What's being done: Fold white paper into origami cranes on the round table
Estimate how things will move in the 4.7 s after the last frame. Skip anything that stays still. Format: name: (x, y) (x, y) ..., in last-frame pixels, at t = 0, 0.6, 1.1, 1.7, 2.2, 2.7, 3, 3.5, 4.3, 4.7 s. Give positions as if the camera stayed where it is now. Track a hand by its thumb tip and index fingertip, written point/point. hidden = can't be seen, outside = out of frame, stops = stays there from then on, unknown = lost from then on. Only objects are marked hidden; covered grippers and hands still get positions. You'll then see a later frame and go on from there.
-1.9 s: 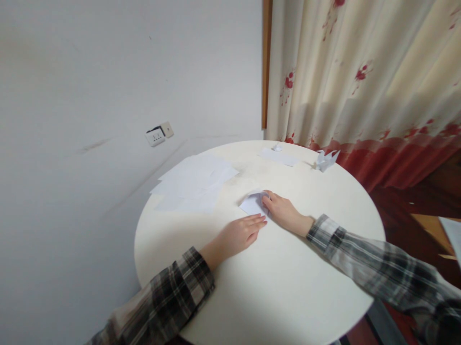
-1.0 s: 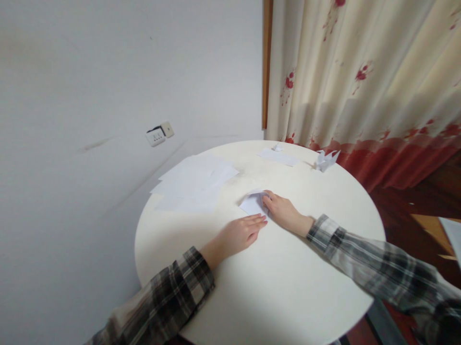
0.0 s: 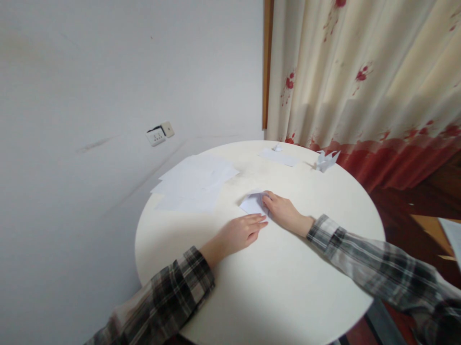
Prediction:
left hand: (258, 231)/(269, 226) (258, 231)/(269, 224) (258, 230)/(269, 225) (258, 224)/(269, 215) (260, 226)/(271, 220) (259, 228)/(268, 226) (256, 229)/(268, 228) (260, 231)/(267, 231) (261, 228)/(270, 221) (263, 227)/(270, 219)

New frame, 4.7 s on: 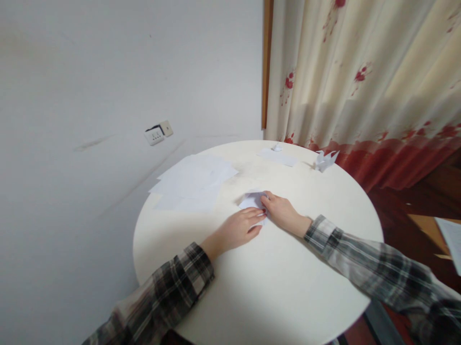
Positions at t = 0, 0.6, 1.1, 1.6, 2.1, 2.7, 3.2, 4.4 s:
right hand: (266, 208)/(263, 204) (266, 208)/(262, 204) (266, 208)/(262, 204) (265, 208)/(263, 205) (265, 206)/(253, 193) (264, 204)/(262, 186) (264, 202)/(262, 191) (263, 204)/(261, 192)

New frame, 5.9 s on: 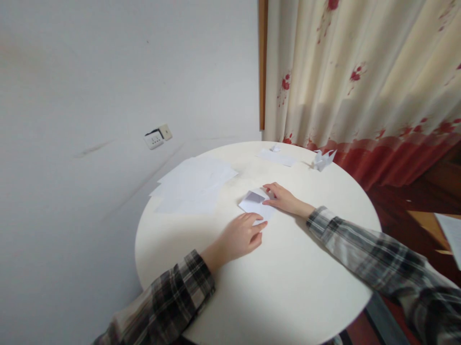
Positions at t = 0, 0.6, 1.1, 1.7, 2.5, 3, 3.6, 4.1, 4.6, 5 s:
partly folded white paper: (255, 203) (253, 201) (255, 205) (257, 204) (258, 203) (262, 207) (262, 209) stops
left hand: (260, 234)/(270, 226) (261, 228)/(271, 221) (262, 234)/(272, 226) (259, 223)/(267, 220) (265, 203)/(263, 199) (265, 201)/(263, 203) (265, 196)/(263, 202) (265, 196)/(264, 198) (261, 192)/(262, 190) (263, 190)/(261, 189)

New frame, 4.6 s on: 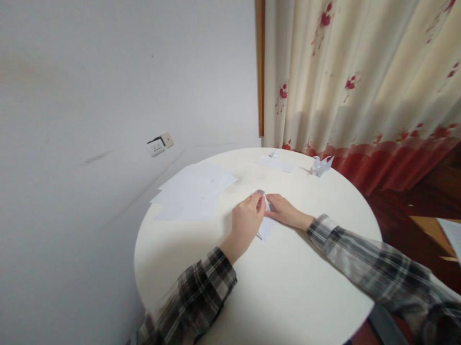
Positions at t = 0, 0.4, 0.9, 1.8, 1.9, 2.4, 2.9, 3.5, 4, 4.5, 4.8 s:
left hand: (262, 200)/(263, 198) (264, 199)/(262, 197) (263, 195)/(264, 200) (261, 192)/(260, 192) (261, 193)/(260, 193) (262, 195)/(261, 197) (264, 199)/(257, 189) (262, 197)/(265, 194) (264, 198)/(266, 190) (263, 193)/(265, 193) (262, 191)/(265, 194)
right hand: (262, 214)/(260, 198) (262, 214)/(260, 201) (261, 215)/(259, 199) (261, 214)/(259, 200) (261, 215)/(259, 200) (261, 214)/(259, 200) (262, 214)/(258, 199) (261, 214)/(258, 198) (261, 214)/(257, 201) (261, 214)/(258, 206) (260, 219)/(256, 210)

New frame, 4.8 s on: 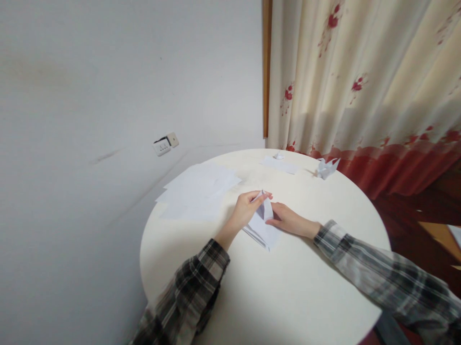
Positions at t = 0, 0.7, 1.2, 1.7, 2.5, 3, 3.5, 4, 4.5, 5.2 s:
left hand: (268, 195)/(271, 197) (270, 196)/(272, 196) (268, 195)/(271, 196) (271, 200)/(272, 195) (268, 201)/(270, 199) (268, 202)/(271, 201) (267, 204)/(271, 204) (267, 204)/(271, 205) (261, 239)/(267, 239) (275, 247)/(275, 235)
right hand: (265, 222)/(262, 213) (265, 223)/(263, 214) (265, 223)/(262, 215) (265, 222)/(263, 214) (265, 224)/(261, 213) (265, 224)/(261, 212) (264, 223)/(259, 211) (264, 221)/(258, 207) (264, 221)/(262, 201) (267, 219)/(266, 200)

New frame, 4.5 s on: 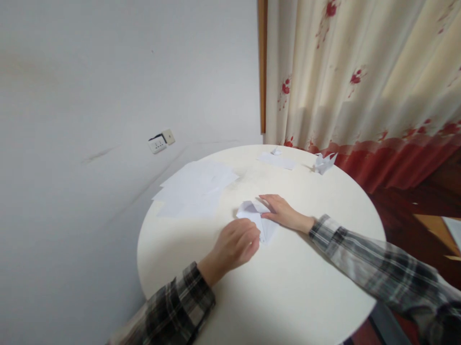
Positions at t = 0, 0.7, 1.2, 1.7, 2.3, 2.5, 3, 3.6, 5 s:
left hand: (256, 234)/(262, 234) (271, 241)/(271, 230) (272, 243)/(272, 230) (265, 234)/(268, 227) (260, 210)/(265, 204) (260, 209)/(265, 202) (261, 209)/(264, 204) (260, 210)/(264, 204) (264, 211)/(269, 206)

